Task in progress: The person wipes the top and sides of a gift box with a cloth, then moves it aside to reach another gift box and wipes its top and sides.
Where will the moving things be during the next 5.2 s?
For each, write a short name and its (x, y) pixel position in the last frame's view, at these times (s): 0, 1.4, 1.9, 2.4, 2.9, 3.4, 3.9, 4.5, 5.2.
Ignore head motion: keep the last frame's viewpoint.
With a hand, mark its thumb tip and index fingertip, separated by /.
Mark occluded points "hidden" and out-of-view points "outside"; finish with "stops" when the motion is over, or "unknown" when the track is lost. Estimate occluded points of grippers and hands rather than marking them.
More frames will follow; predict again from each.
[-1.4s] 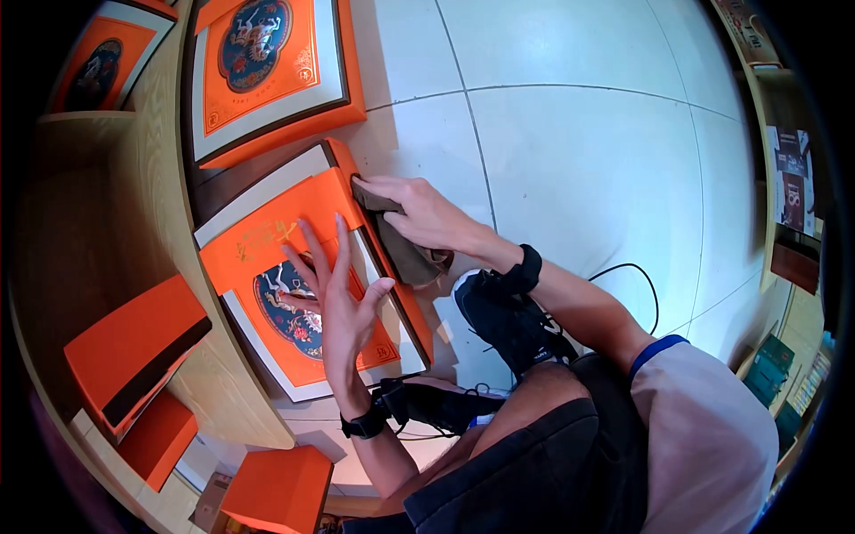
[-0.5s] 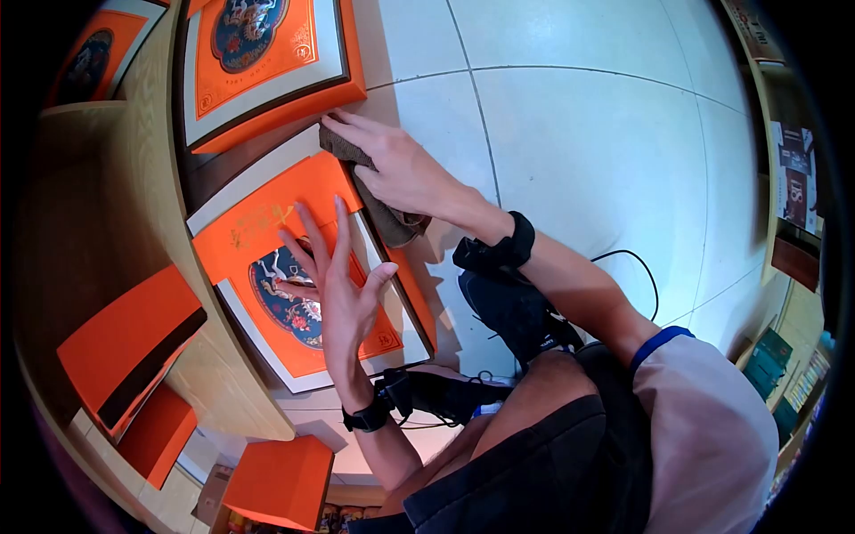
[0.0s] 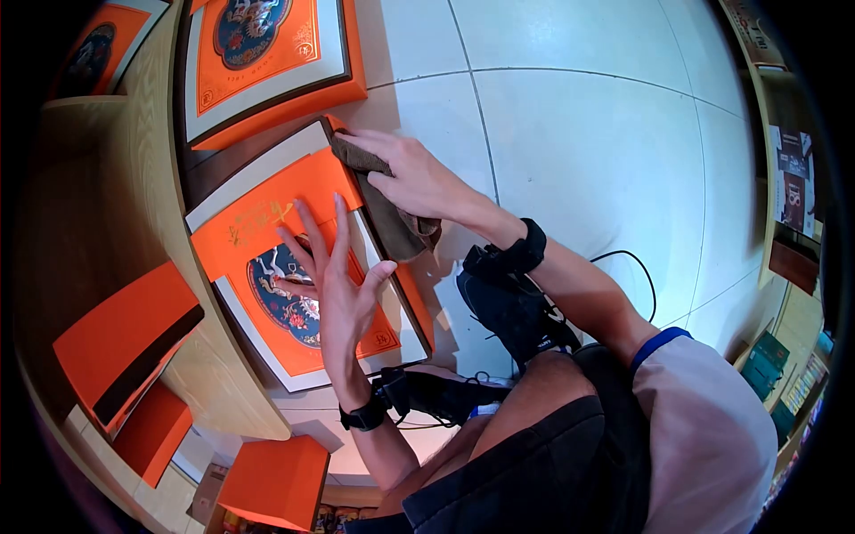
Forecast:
brown cleaning cloth: (386, 207) (417, 261) (421, 270) (405, 267) (409, 276) (419, 294) (438, 310) (412, 271) (429, 290)
left hand: (407, 259)/(341, 197) (398, 262)/(341, 196) (392, 260)/(337, 201) (376, 273)/(344, 235) unknown
right hand: (376, 170)/(342, 128) (401, 236)/(369, 195) (407, 236)/(372, 195) (399, 242)/(360, 194) (406, 258)/(370, 210) (416, 276)/(378, 231) (429, 288)/(392, 258) (392, 233)/(379, 203) (406, 263)/(388, 233)

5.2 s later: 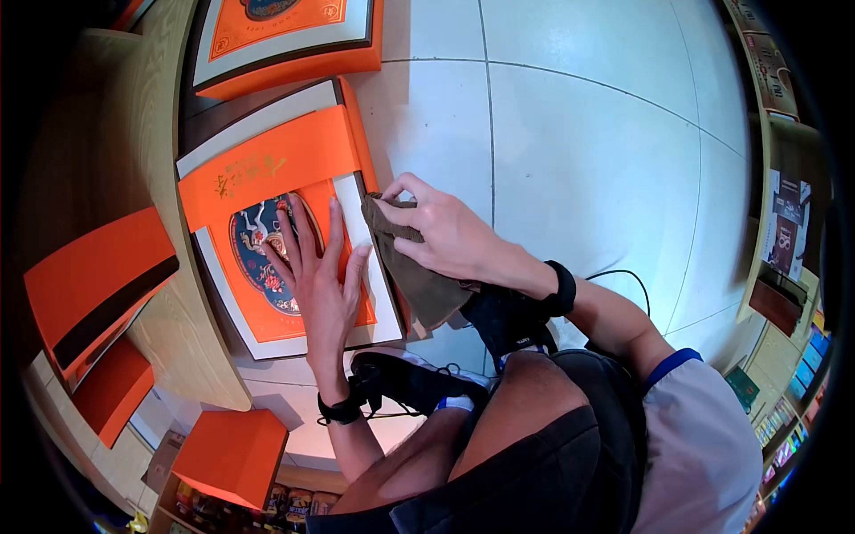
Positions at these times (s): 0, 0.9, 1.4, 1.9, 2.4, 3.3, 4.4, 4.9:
brown cleaning cloth: (415, 267) (428, 288) (440, 304) (448, 320) (439, 302) (442, 331) (462, 363) (467, 265)
right hand: (396, 237)/(382, 203) (409, 265)/(395, 243) (419, 286)/(412, 269) (429, 301)/(413, 287) (418, 273)/(392, 239) (428, 315)/(399, 286) (441, 359)/(421, 342) (445, 236)/(428, 213)

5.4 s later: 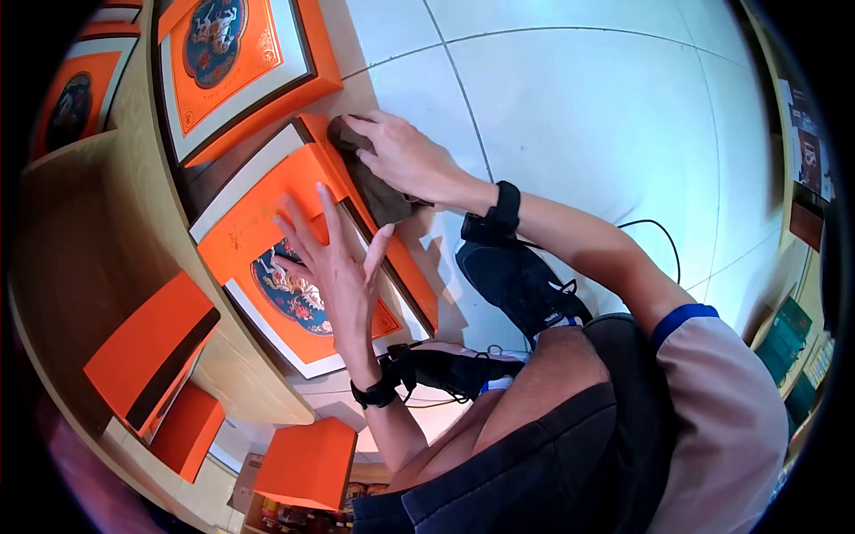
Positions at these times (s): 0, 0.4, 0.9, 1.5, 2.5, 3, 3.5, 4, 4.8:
brown cleaning cloth: (378, 182) (374, 184) (377, 193) (378, 199) (396, 206) (382, 203) (394, 204) (397, 214) (401, 221)
right hand: (364, 146)/(350, 111) (358, 145)/(342, 119) (361, 155)/(337, 130) (365, 166)/(333, 140) (385, 168)/(356, 146) (370, 170)/(352, 137) (367, 175)/(361, 149) (372, 182)/(368, 160) (378, 187)/(364, 165)

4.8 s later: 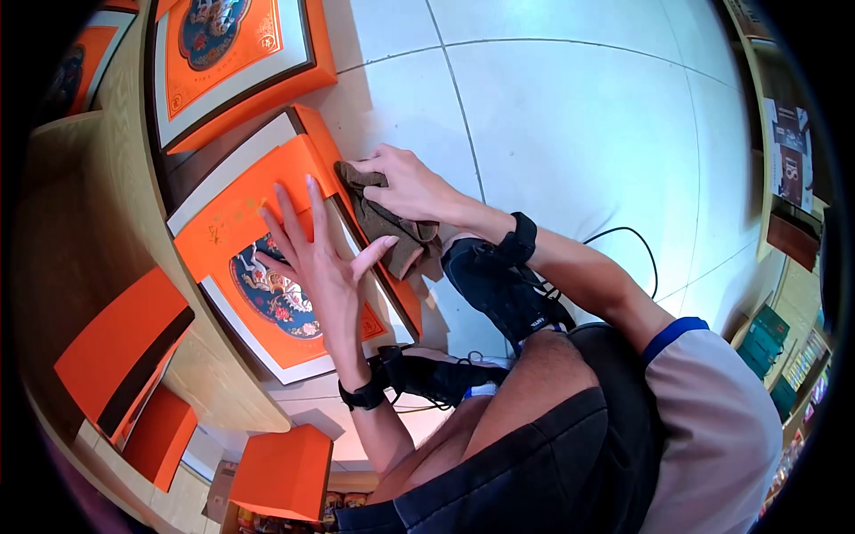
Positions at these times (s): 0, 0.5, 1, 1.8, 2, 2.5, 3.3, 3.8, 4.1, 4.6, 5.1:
brown cleaning cloth: (389, 222) (392, 234) (395, 245) (399, 239) (412, 209) (393, 223) (399, 234) (399, 239) (397, 238) (399, 240) (398, 249)
right hand: (368, 186)/(353, 163) (370, 200)/(352, 172) (370, 211)/(351, 185) (358, 212)/(376, 190) (374, 182)/(394, 152) (363, 199)/(359, 157) (373, 212)/(354, 173) (374, 215)/(349, 176) (376, 220)/(349, 181) (376, 221)/(348, 181) (374, 231)/(347, 189)

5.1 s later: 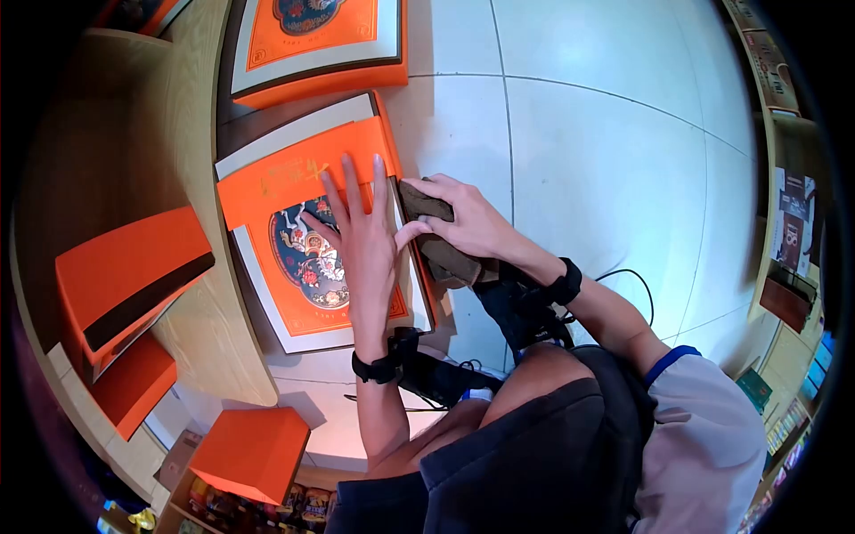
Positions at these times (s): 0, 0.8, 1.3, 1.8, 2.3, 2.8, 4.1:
brown cleaning cloth: (440, 239) (449, 233) (442, 235) (441, 238) (443, 242) (445, 246) (451, 252)
left hand: (426, 221)/(379, 155) (440, 257)/(384, 159) (440, 267)/(384, 160) stops
right hand: (422, 218)/(405, 176) (428, 200)/(429, 172) (421, 197)/(412, 173) (425, 202)/(411, 176) (426, 209)/(414, 183) (429, 215)/(413, 186) (429, 212)/(418, 190)

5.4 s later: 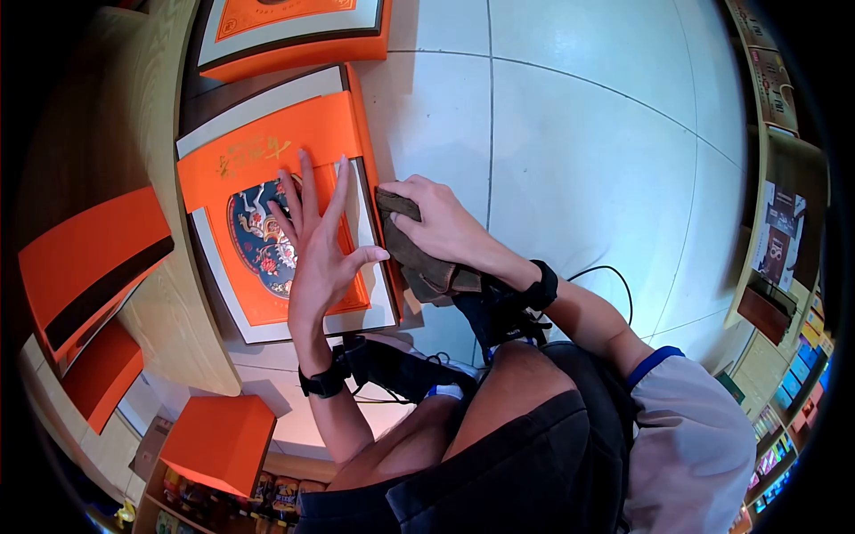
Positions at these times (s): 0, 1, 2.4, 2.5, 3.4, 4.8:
brown cleaning cloth: (418, 250) (419, 253) (425, 260) (425, 262) (426, 269) (442, 278)
left hand: (399, 258)/(345, 156) (400, 259)/(346, 157) (382, 260)/(363, 214) (381, 261)/(363, 215) unknown
right hand: (398, 212)/(385, 185) (398, 219)/(383, 187) (398, 217)/(393, 193) (398, 218)/(391, 194) (399, 229)/(388, 205) (416, 237)/(405, 216)

